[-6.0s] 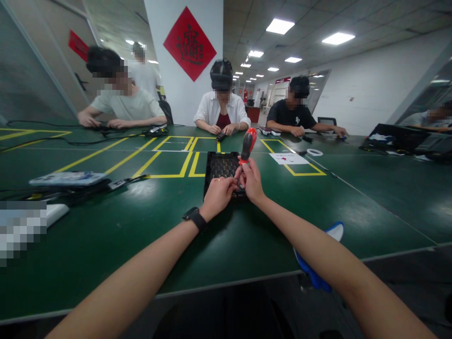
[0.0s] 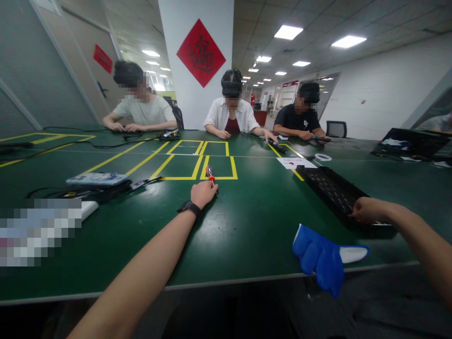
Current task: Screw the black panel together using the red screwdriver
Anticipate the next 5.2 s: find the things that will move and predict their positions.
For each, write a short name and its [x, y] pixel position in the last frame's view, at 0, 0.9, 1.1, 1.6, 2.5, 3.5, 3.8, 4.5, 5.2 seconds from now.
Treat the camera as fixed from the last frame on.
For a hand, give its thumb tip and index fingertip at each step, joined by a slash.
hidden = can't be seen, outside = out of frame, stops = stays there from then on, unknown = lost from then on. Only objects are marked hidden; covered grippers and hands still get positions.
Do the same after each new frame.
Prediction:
small metal bracket: hidden hidden [378, 223] [382, 222] [361, 221] [354, 199] [330, 194] stops

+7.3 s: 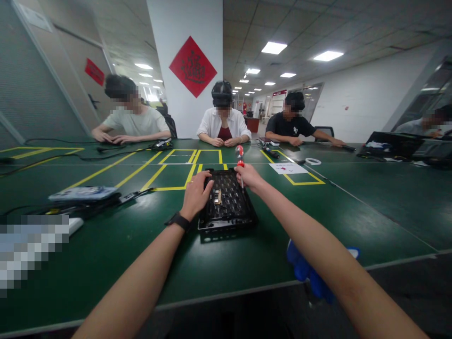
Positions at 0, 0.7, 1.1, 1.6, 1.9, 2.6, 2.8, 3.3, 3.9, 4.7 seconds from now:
red and black screwdriver: [240, 160] [248, 183] [250, 188] stops
small metal bracket: [218, 197] [218, 197] [221, 196] [220, 197] [219, 198] [217, 198] [217, 198] [224, 175] [216, 189] [220, 208]
right hand: [234, 173]/[235, 180] [253, 187]/[257, 194] [222, 190]/[226, 189] [216, 194]/[224, 187] [215, 196]/[224, 191] [218, 199]/[220, 198] [219, 202]/[221, 200] [226, 178]/[227, 176] [220, 192]/[219, 189] [223, 208]/[220, 207]

